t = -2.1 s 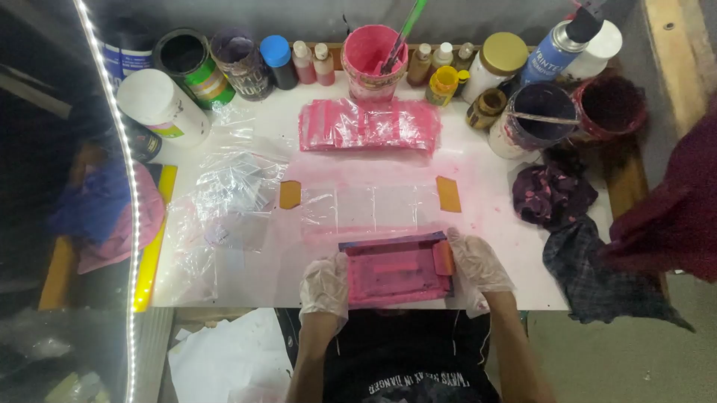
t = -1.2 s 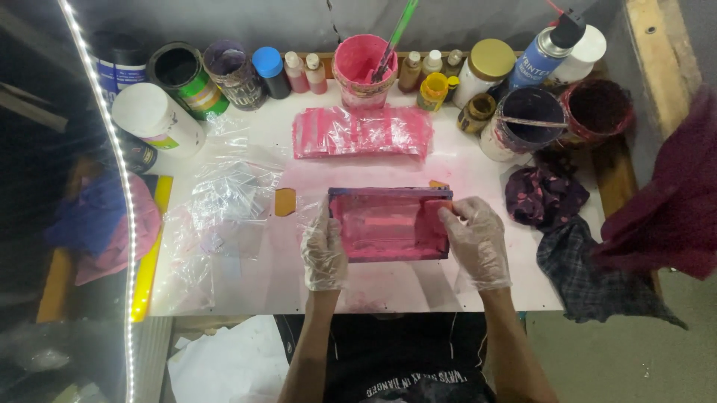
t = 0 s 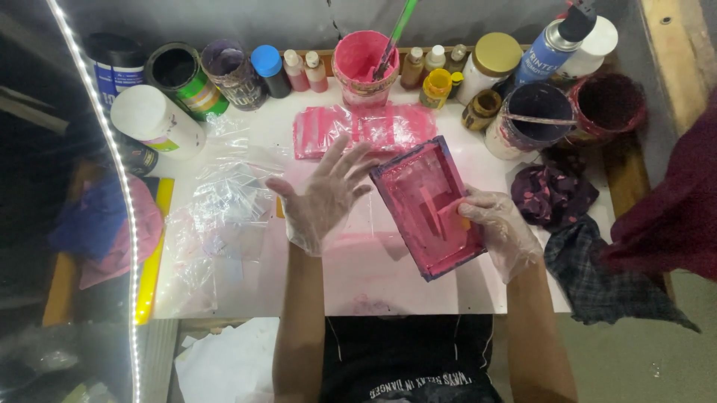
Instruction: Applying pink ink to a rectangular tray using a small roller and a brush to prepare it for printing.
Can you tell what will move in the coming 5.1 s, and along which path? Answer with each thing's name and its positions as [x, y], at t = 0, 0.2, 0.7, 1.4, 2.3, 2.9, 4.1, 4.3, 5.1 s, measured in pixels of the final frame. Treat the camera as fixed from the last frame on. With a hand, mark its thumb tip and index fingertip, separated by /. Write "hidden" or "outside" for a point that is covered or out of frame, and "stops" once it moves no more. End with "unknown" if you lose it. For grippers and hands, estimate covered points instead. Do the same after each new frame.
pink-inked rectangular screen frame: [429, 207] [432, 193] [450, 150] [433, 208] [408, 209] stops
small orange squeegee: [455, 218] [456, 206] [466, 165] [461, 195] [440, 193] [439, 196] [437, 196] [437, 196] [405, 171]
left hand: [266, 181]/[349, 131] [309, 161]/[346, 132] [436, 146]/[419, 120] [410, 205]/[403, 190] [393, 211]/[385, 216] [391, 205]/[381, 208] [391, 248]/[378, 189] [392, 255]/[381, 187] [391, 246]/[381, 182]
right hand: [449, 208]/[447, 202] [453, 195]/[449, 193] [471, 156]/[469, 146] [460, 186]/[458, 173] [439, 181]/[435, 175] [432, 184]/[428, 182] [437, 185]/[431, 182] [433, 184]/[427, 183] [405, 167]/[413, 172]

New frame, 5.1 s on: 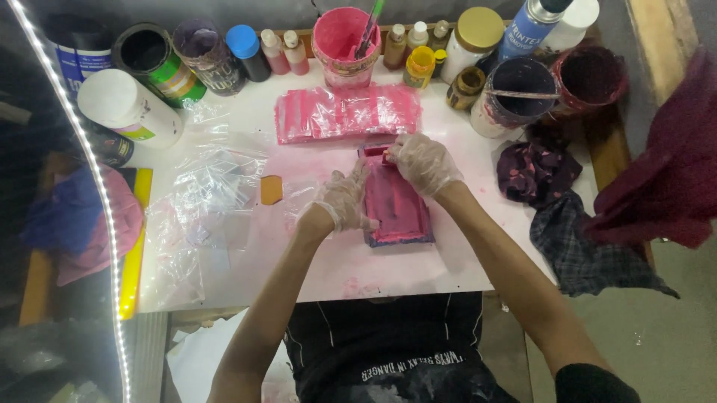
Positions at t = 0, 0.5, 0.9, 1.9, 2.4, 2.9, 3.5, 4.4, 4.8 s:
small orange squeegee: [391, 156] [392, 166] [396, 217] [374, 165] [387, 228] [391, 170] [391, 201] [384, 165] [395, 223]
right hand: [391, 152]/[399, 157] [392, 171]/[397, 175] [389, 220]/[399, 225] [381, 167]/[382, 170] [399, 221]/[405, 220] [387, 175]/[393, 174] [401, 206]/[397, 211] [398, 166]/[397, 169] [397, 230]/[397, 229]

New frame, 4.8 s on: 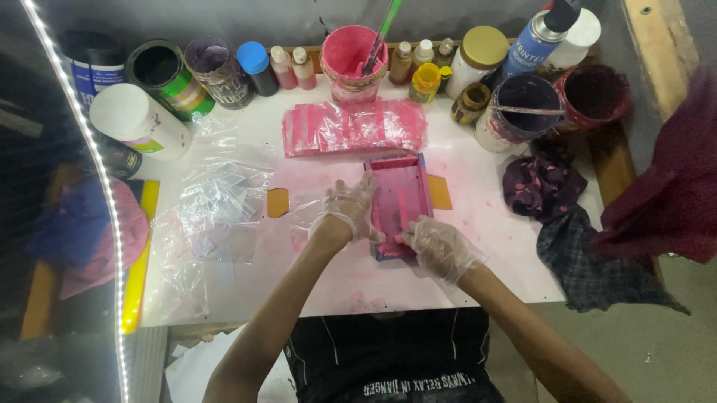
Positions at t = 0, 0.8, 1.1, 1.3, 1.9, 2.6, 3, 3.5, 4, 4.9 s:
small orange squeegee: [402, 237] [394, 169] [400, 186] [400, 213] [403, 240] [390, 178] [401, 237] [403, 185] [390, 192] [382, 175]
right hand: [405, 244]/[404, 243] [405, 176]/[403, 177] [405, 198]/[399, 201] [407, 219]/[401, 222] [396, 240]/[400, 237] [396, 192]/[394, 188] [406, 248]/[401, 243] [393, 210]/[400, 202] [381, 209]/[385, 209] [373, 200]/[383, 197]

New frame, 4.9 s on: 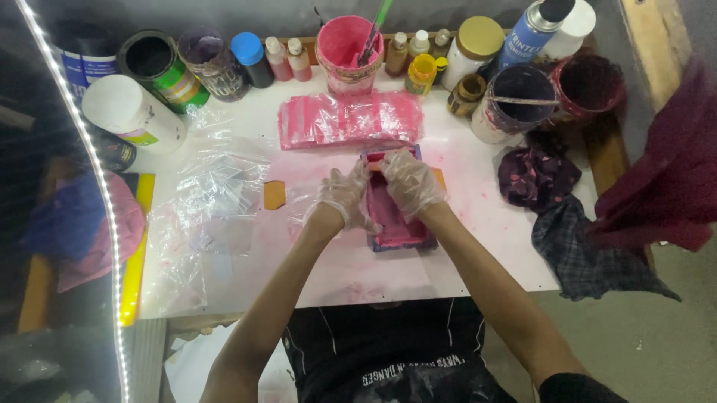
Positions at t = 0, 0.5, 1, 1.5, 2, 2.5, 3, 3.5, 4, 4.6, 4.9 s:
small orange squeegee: [378, 166] [391, 220] [391, 159] [397, 223] [397, 229] [389, 161] [398, 223] [405, 163] [395, 217] [391, 158] [384, 150]
right hand: [369, 190]/[379, 187] [389, 225]/[398, 235] [382, 188]/[385, 181] [393, 233]/[396, 229] [396, 237]/[399, 231] [391, 163]/[395, 161] [410, 231]/[403, 229] [400, 172]/[413, 171] [412, 214]/[396, 219] [406, 156]/[392, 153] [392, 144]/[389, 137]

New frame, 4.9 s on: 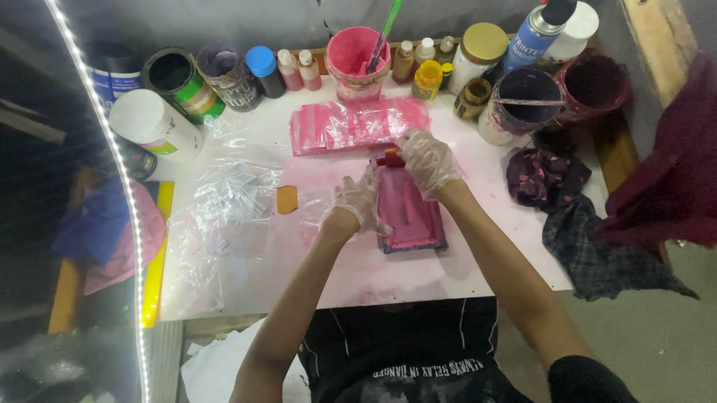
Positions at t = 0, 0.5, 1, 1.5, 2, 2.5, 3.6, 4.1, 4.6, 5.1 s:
pink-inked rectangular screen frame: [407, 200] [409, 200] [408, 201] [446, 191] [478, 183] [483, 188] [383, 207] stops
small orange squeegee: [393, 156] [373, 160] stops
left hand: [392, 238]/[379, 172] [387, 226]/[369, 183] [367, 219]/[365, 198] [367, 216]/[363, 198] [381, 217]/[375, 198] [435, 220]/[432, 197] [371, 230]/[359, 216] [363, 228]/[355, 226] [365, 225]/[351, 232] [362, 226]/[354, 219]
right hand: [400, 150]/[398, 143] [430, 202]/[437, 199] [430, 212]/[435, 211] [471, 208]/[477, 201] [507, 206]/[515, 199] [513, 207]/[519, 200] [411, 222]/[412, 218] [404, 222]/[408, 218] stops

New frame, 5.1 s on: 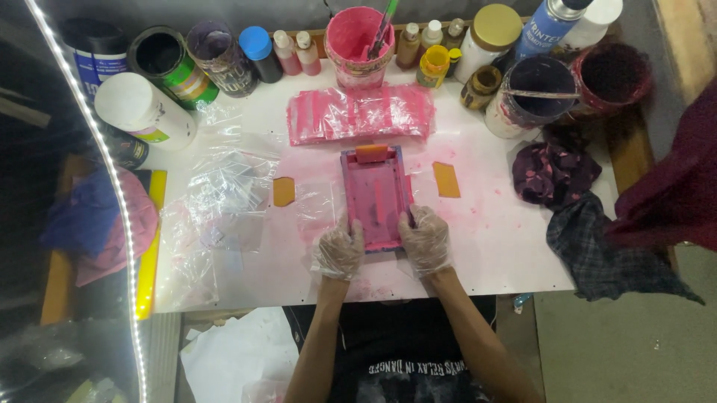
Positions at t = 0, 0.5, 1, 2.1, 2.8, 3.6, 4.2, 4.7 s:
left hand: [359, 220]/[351, 212] [358, 218]/[349, 211] [357, 219]/[348, 209] [357, 221]/[346, 209] [364, 221]/[350, 212] [320, 235]/[323, 224] [287, 245]/[326, 173] [289, 195]/[304, 144]
right hand: [399, 217]/[406, 212] [402, 214]/[408, 209] [399, 212]/[406, 209] [400, 212]/[407, 208] [405, 209]/[410, 204] [410, 207]/[411, 203] [444, 212]/[451, 159] [352, 249]/[351, 242]

